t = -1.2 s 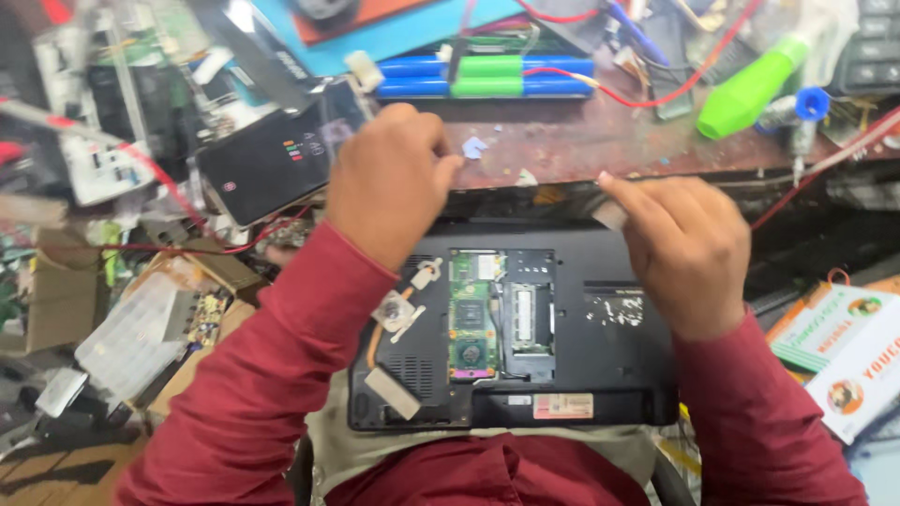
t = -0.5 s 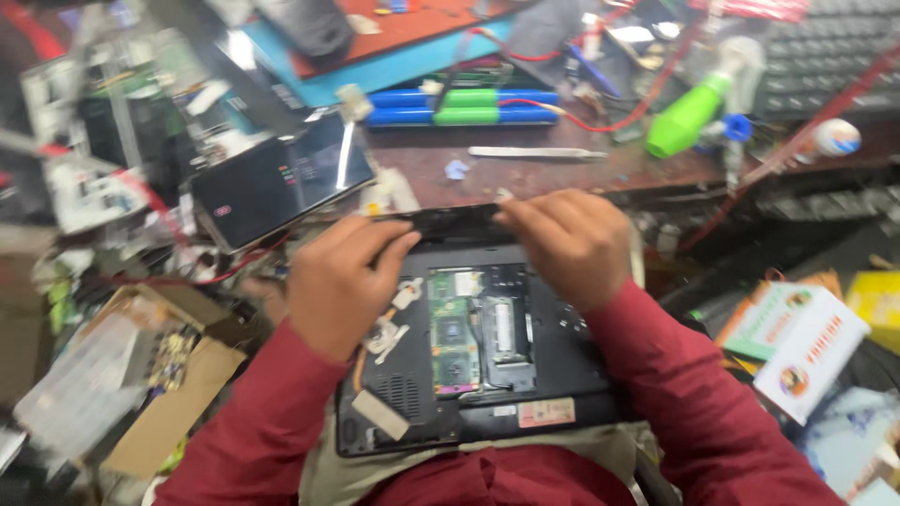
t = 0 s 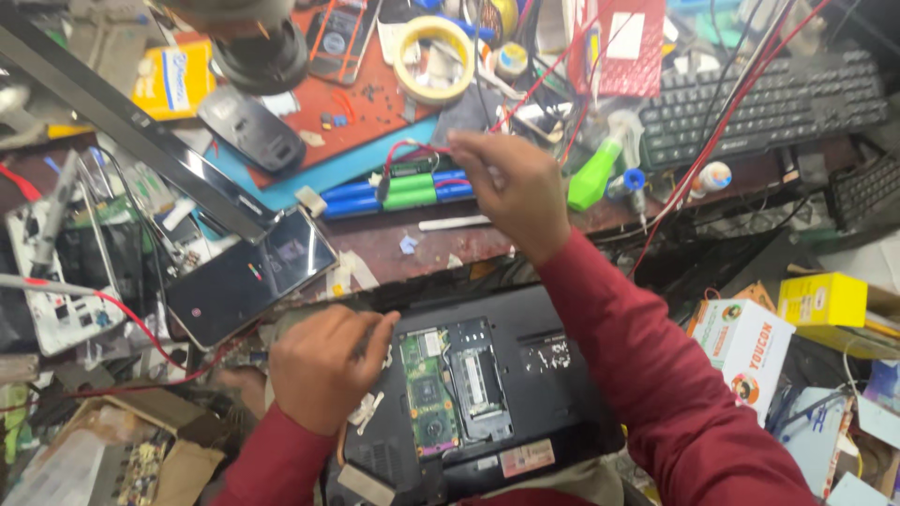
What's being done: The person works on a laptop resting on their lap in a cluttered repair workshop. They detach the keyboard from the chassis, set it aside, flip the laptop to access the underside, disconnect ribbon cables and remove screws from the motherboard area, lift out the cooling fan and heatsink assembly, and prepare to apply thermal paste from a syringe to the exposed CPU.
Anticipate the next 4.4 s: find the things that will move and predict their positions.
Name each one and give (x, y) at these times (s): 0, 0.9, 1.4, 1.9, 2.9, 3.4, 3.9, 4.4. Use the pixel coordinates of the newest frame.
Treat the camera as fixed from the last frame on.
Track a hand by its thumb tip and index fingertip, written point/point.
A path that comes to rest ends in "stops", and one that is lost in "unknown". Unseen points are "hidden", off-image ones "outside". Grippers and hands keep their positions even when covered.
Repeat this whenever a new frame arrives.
thermal paste syringe: hidden hidden hidden hidden outside (514, 187) (521, 466) (514, 470)
left hand: (393, 319)/(376, 325) (406, 312)/(383, 329) (405, 314)/(381, 330) (415, 328)/(388, 342) (415, 332)/(384, 352) (417, 348)/(408, 334) (471, 473)/(463, 456) (475, 481)/(461, 475)
right hand: (462, 148)/(453, 131) outside outside outside outside (526, 187)/(521, 150) (555, 471)/(518, 463) (539, 488)/(494, 458)

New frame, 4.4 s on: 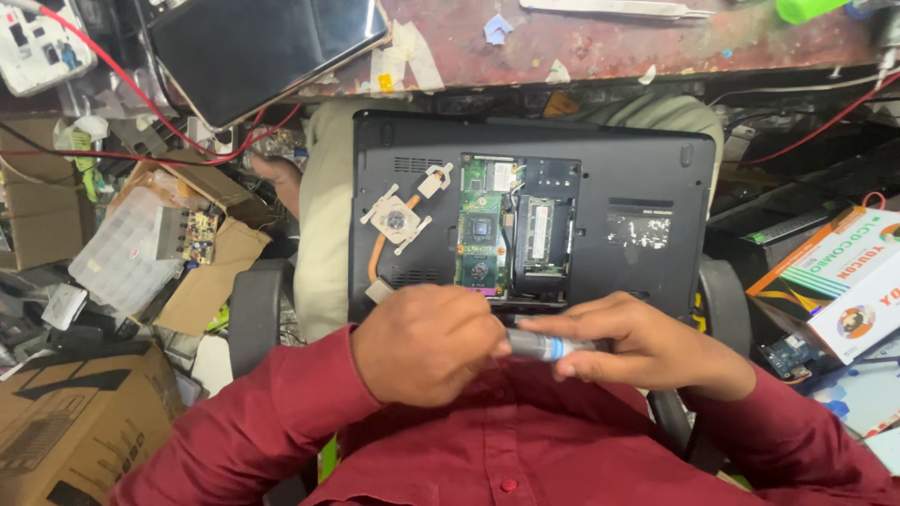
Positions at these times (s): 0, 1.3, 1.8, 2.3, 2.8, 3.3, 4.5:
metal tweezers: (612, 7) (717, 40) (545, 301) (550, 306) (533, 318) (526, 324) hidden
thermal paste syringe: (548, 346) (469, 282) (494, 285) (492, 310) (490, 322) (483, 318) (415, 304)
small red syringe cap: hidden (481, 197) (516, 265) (531, 287) (520, 302) hidden (396, 218)
left hand: (503, 348)/(489, 339) (461, 227)/(508, 197) (495, 299)/(498, 242) (511, 318)/(521, 264) (509, 325)/(512, 295) (504, 309)/(498, 294) (383, 225)/(403, 213)
right hand: (569, 366)/(527, 323) (736, 52)/(758, 42) (563, 317)/(535, 284) (555, 324)/(540, 287) (543, 331)/(534, 308) (528, 330)/(519, 313) unknown

